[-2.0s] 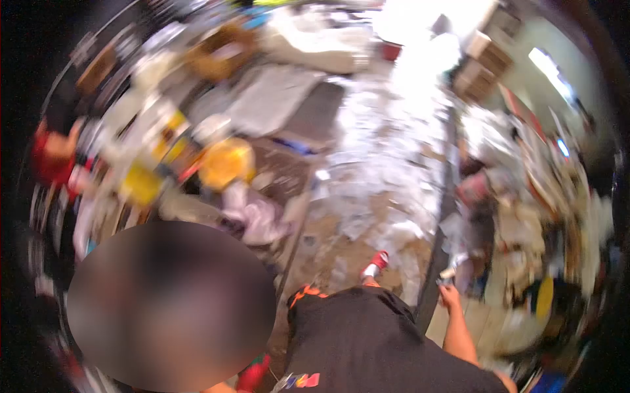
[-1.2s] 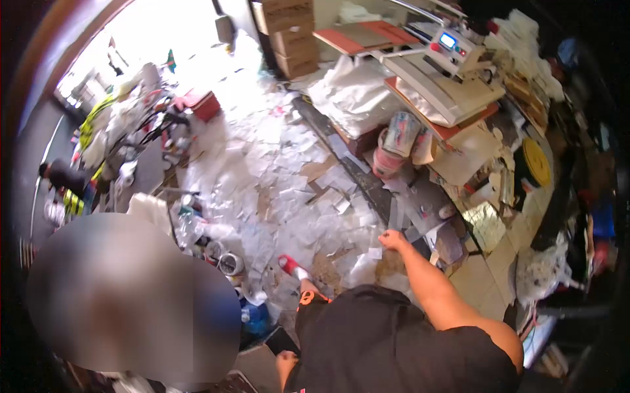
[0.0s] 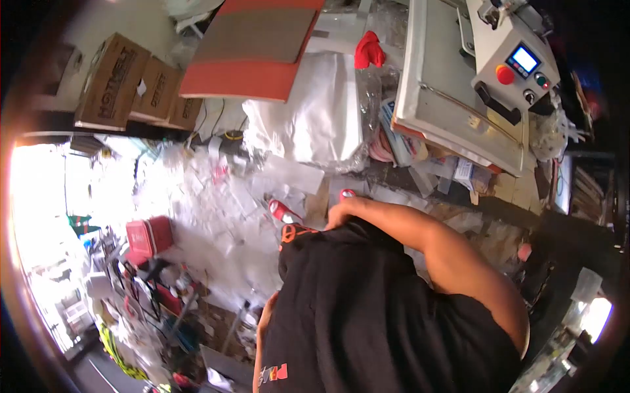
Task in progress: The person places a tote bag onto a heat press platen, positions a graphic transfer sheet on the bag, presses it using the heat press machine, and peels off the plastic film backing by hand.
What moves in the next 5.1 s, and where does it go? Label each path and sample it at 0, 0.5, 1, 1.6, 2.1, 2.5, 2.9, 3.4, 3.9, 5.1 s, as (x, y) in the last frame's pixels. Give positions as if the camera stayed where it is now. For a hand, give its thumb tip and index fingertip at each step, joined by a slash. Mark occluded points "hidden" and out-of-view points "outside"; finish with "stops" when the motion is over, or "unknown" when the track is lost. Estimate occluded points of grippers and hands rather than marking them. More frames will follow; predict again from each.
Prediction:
white tote bag: (307, 108) (307, 108) (307, 108) (307, 108) (307, 108) (307, 108) (307, 108) (318, 113) (321, 136) (245, 41)
left hand: (288, 295)/(290, 291) (237, 206)/(244, 205) (231, 197)/(237, 197) (256, 198)/(255, 202) (261, 202)/(263, 206) (245, 189)/(240, 196) (213, 215)/(215, 216) (202, 203)/(200, 204) (274, 165)/(277, 145) (201, 50)/(205, 46)
right hand: (324, 233)/(335, 227) (286, 202)/(298, 206) (279, 201)/(284, 203) (292, 208)/(297, 210) (297, 209)/(301, 219) (305, 174)/(311, 181) (346, 125)/(359, 123) (355, 123)/(358, 124) (361, 158)/(370, 153) (288, 41)/(290, 34)

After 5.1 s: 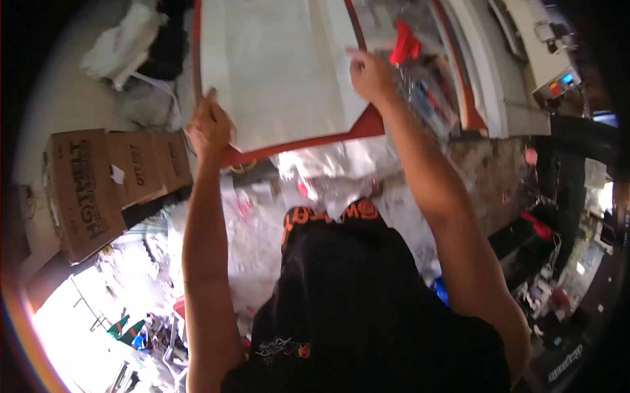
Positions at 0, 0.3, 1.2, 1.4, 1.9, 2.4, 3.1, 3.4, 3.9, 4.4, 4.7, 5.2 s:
white tote bag: (281, 69) (288, 84) (274, 66) (277, 65) (280, 60) (280, 67) stops
printed logo transfer film: hidden hidden hidden hidden hidden (425, 99) (425, 99) (427, 100) (440, 98) (445, 110) (417, 199) (271, 49)
left hand: (214, 102)/(216, 94) (217, 101)/(213, 87) (213, 124)/(205, 109) (212, 125)/(204, 113) (208, 126)/(203, 119) (286, 231)/(285, 228) (337, 227)/(328, 223) (337, 234)/(328, 231) (340, 230)/(330, 226) (344, 211)/(338, 208) (389, 192)/(380, 181) (220, 61)/(216, 59)
right hand: (355, 61)/(349, 50) (353, 62)/(350, 51) (361, 76)/(362, 64) (362, 78)/(367, 67) (374, 80)/(379, 73) (440, 104)/(441, 101) (440, 95)/(441, 94) (443, 97)/(444, 95) (444, 95)/(444, 95) (455, 114)/(455, 113) (428, 187)/(424, 181) (335, 32)/(344, 15)

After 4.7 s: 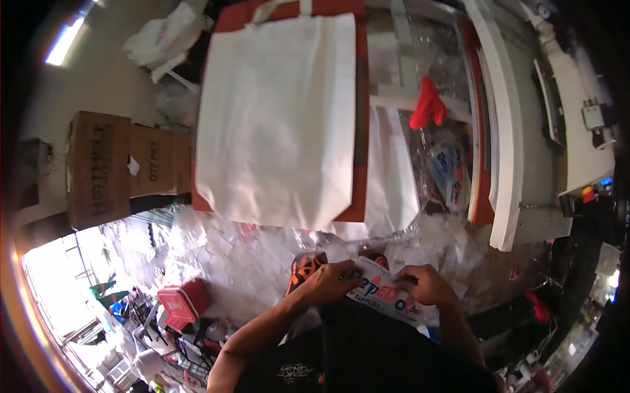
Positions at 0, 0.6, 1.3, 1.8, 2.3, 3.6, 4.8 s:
printed logo transfer film: (384, 293) (254, 108) (257, 100) (257, 100) (257, 100) hidden hidden
sliding heat press head with control box: (551, 138) (551, 138) (551, 138) (551, 138) (551, 138) (335, 119) (319, 73)
left hand: (356, 278)/(352, 263) (210, 109)/(210, 103) (217, 135)/(205, 111) (218, 134)/(208, 111) (159, 188)/(151, 176) (309, 307)/(308, 305) (357, 308)/(356, 307)
right hand: (399, 284)/(398, 276) (317, 100)/(329, 78) (292, 136)/(309, 102) (293, 136)/(308, 100) (528, 178)/(535, 176) (322, 232)/(340, 217) (561, 165)/(561, 161)

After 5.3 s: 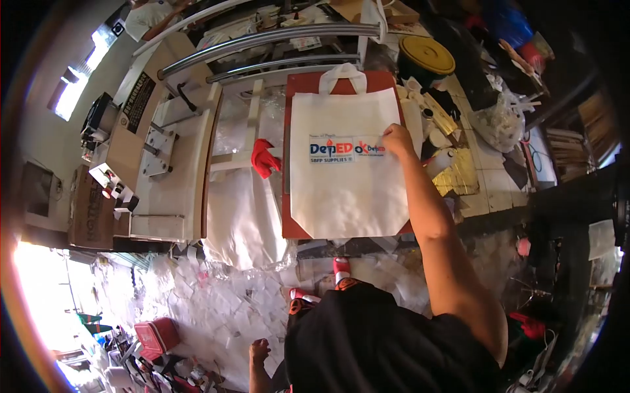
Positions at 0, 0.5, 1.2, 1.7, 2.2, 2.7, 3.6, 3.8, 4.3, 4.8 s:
white tote bag: (246, 218) (246, 218) (246, 218) (256, 222) (252, 263) (249, 298) (349, 164) stops
clear transfer backing film: (348, 149) (280, 322) (281, 346) (281, 346) hidden hidden hidden hidden hidden hidden
left hand: (265, 336)/(267, 338) (259, 320)/(260, 319) (244, 347)/(247, 348) (227, 341)/(227, 342) (222, 277)/(234, 276) (159, 270)/(147, 244) (304, 170)/(296, 156) (303, 167)/(297, 154) (329, 123)/(324, 107) (309, 115)/(298, 102)
right hand: (385, 133)/(385, 133) (289, 290)/(289, 285) (273, 226)/(281, 221) (279, 225)/(283, 225) (263, 263)/(265, 250) (297, 267)/(298, 221) (399, 164)/(398, 152) (400, 160)/(399, 149) (367, 114)/(370, 99) (374, 114)/(382, 96)

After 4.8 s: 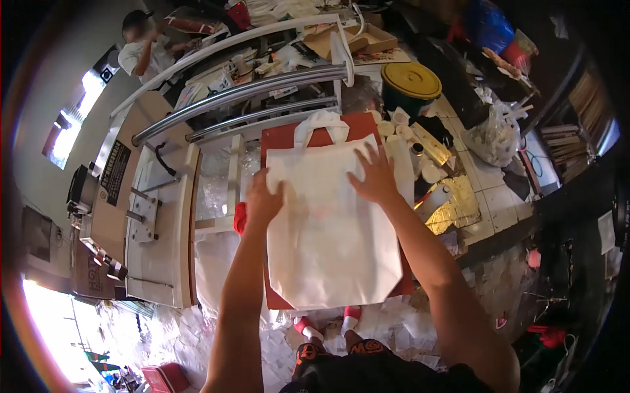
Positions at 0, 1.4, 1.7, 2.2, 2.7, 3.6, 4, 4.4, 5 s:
printed logo transfer film: hidden hidden hidden (370, 276) (331, 318) (328, 207) stops
left hand: (281, 180)/(269, 166) (255, 383)/(253, 383) outside outside (272, 370)/(266, 356) (292, 201)/(285, 190) (294, 237)/(285, 217) (293, 238)/(285, 219) (208, 253)/(192, 237)
right hand: (352, 172)/(359, 148) (354, 299)/(361, 298) (336, 281)/(346, 272) (353, 271)/(362, 266) (317, 324)/(319, 321) (364, 225)/(370, 205) (359, 236)/(364, 215) (360, 235)/(366, 214) (394, 229)/(404, 210)

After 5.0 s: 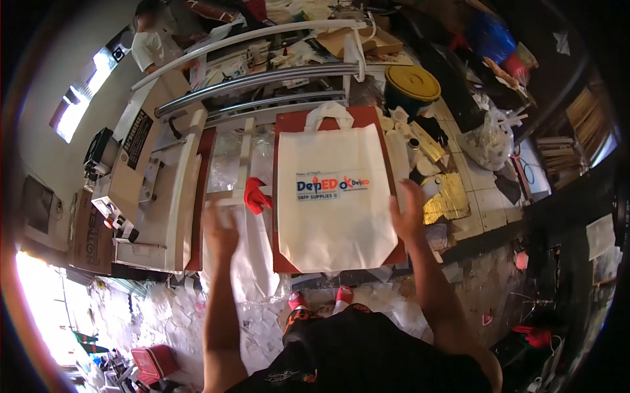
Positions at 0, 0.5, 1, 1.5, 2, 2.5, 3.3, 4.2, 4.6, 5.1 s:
white tote bag: (248, 255) (248, 255) (248, 255) (248, 255) (248, 255) (248, 255) (248, 255) (248, 255) (203, 265) (192, 301)
sliding heat press head with control box: (143, 187) (148, 181) (185, 184) (284, 177) (336, 165) (345, 178) stops
left hand: (227, 211)/(214, 196) (139, 229)/(131, 230) (168, 278)/(171, 278) (207, 354)/(207, 356) (201, 347)/(202, 346) (182, 324)/(184, 323) (158, 318)/(160, 318) (173, 325)/(174, 326) (188, 336)/(188, 335) (237, 318)/(239, 311)
right hand: (393, 196)/(401, 180) (440, 234)/(446, 228) (285, 239)/(282, 231) (223, 246)/(233, 239) (289, 235)/(295, 231) (186, 239)/(183, 235) (166, 202)/(165, 201) (269, 281)/(277, 279) (263, 264)/(267, 263) (251, 308)/(263, 295)

